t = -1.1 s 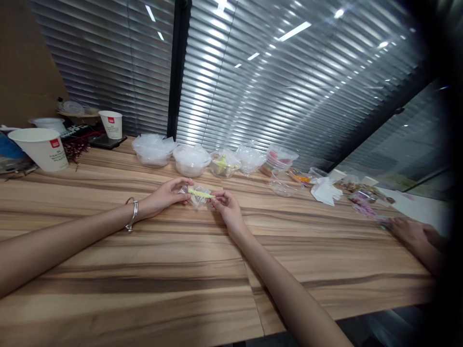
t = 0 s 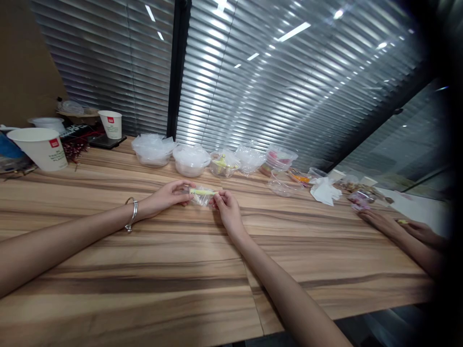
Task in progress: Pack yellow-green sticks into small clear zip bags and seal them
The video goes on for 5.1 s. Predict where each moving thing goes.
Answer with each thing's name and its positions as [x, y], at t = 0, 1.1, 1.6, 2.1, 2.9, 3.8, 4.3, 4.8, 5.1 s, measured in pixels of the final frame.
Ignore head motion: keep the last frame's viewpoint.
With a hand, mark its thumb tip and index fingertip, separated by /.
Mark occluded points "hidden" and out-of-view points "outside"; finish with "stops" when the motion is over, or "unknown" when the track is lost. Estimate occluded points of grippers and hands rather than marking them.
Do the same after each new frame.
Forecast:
small clear zip bag with yellow-green stick: [202, 197] [197, 198] [197, 199] [203, 198] [203, 199] [200, 200] [196, 207] [196, 213] [195, 218]
left hand: [194, 196]/[197, 187] [193, 199]/[197, 187] [193, 201]/[198, 188] [192, 195]/[199, 189] [193, 198]/[200, 190] [193, 198]/[198, 192] [192, 191]/[192, 166] [193, 195]/[201, 178] [196, 206]/[203, 197]
right hand: [216, 194]/[216, 196] [211, 197]/[211, 198] [211, 198]/[208, 195] [215, 194]/[215, 190] [217, 194]/[219, 192] [214, 195]/[214, 192] [207, 202]/[207, 193] [204, 205]/[203, 197] [201, 208]/[200, 201]

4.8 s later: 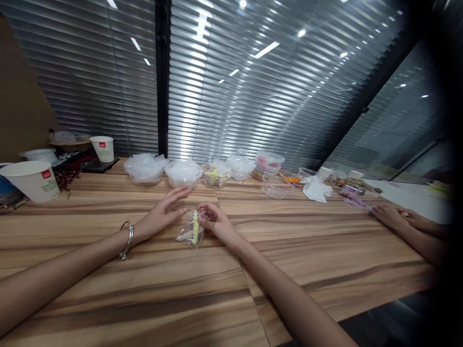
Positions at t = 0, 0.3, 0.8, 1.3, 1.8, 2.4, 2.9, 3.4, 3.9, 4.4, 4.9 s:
small clear zip bag with yellow-green stick: [192, 227] [191, 233] [198, 228] [199, 227] [194, 211] stops
left hand: [187, 210]/[193, 192] [191, 221]/[197, 211] [190, 220]/[193, 213] [190, 218]/[190, 216] [185, 207]/[185, 205] [187, 213]/[186, 208] stops
right hand: [199, 219]/[197, 210] [196, 222]/[195, 215] [200, 213]/[201, 209] [201, 211]/[199, 208] [198, 217]/[200, 199] [201, 216]/[202, 200] [201, 213]/[200, 200] stops

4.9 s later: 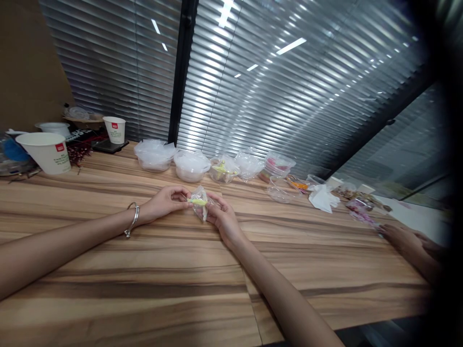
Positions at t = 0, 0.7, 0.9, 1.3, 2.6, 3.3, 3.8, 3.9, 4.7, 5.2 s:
small clear zip bag with yellow-green stick: [199, 203] [198, 203] [198, 202] [198, 203] [201, 203] [204, 217] stops
left hand: [193, 205]/[193, 199] [192, 201]/[190, 195] [193, 201]/[190, 195] [193, 200]/[191, 195] [195, 200]/[192, 202] [196, 212]/[197, 211] [195, 212]/[194, 215] [195, 212]/[192, 215] [193, 211]/[198, 198] [194, 216]/[200, 208]
right hand: [209, 204]/[208, 194] [209, 203]/[209, 194] [209, 203]/[208, 194] [211, 200]/[209, 194] [213, 199]/[207, 197] [210, 205]/[206, 201] [209, 204]/[204, 202] [207, 205]/[202, 204] [210, 202]/[207, 202] [208, 205]/[208, 203]

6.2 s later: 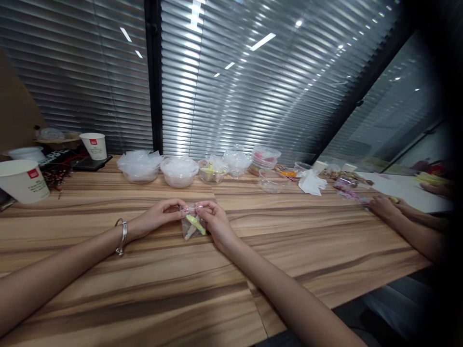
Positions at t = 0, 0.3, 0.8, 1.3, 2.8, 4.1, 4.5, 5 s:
small clear zip bag with yellow-green stick: [193, 223] [189, 223] [189, 222] [190, 223] [187, 230] [187, 224] [187, 221] [189, 219]
left hand: [187, 213]/[191, 212] [185, 212]/[187, 210] [186, 210]/[183, 202] [187, 210]/[184, 202] [190, 215]/[189, 212] [188, 210]/[186, 215] [188, 207]/[193, 211] [190, 209]/[196, 208]
right hand: [198, 209]/[200, 206] [195, 210]/[198, 208] [195, 211]/[198, 208] [195, 211]/[199, 208] [190, 214]/[191, 219] [193, 211]/[194, 215] [196, 209]/[200, 215] [199, 207]/[202, 215]

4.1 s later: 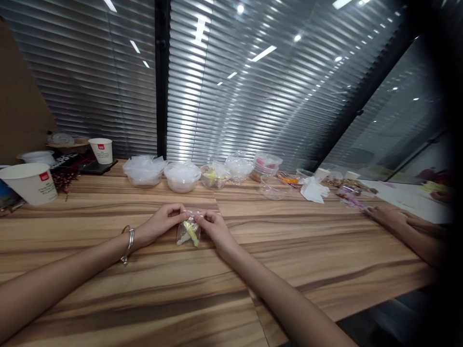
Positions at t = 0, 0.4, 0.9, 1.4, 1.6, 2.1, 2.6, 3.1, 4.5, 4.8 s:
small clear zip bag with yellow-green stick: [189, 229] [189, 226] [192, 224] [191, 216] [186, 209] [192, 208] [190, 210] [190, 213] [198, 210] [226, 175]
left hand: [190, 215]/[189, 220] [190, 212]/[195, 216] [193, 213]/[199, 213] [192, 216]/[196, 209] [190, 210]/[193, 205] [192, 218]/[197, 210] [191, 213]/[196, 211] [192, 215]/[194, 216] [187, 207]/[190, 197] [181, 198]/[183, 196]
right hand: [195, 216]/[196, 220] [198, 214]/[202, 220] [202, 212]/[205, 220] [198, 213]/[199, 210] [192, 221]/[196, 212] [197, 218]/[201, 210] [196, 218]/[200, 211] [197, 215]/[200, 214] [212, 205]/[212, 204] [236, 184]/[238, 184]

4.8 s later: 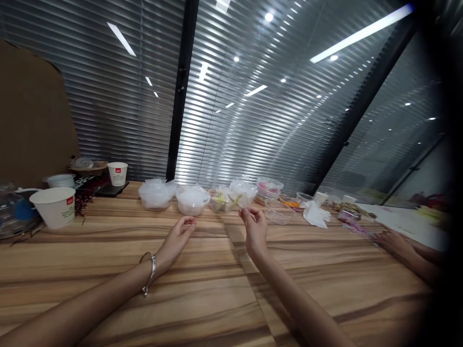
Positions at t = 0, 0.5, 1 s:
small clear zip bag with yellow-green stick: [237, 200] [222, 193] [222, 196]
right hand: [247, 210]/[248, 210] [230, 192]/[231, 193] [233, 195]/[231, 195]

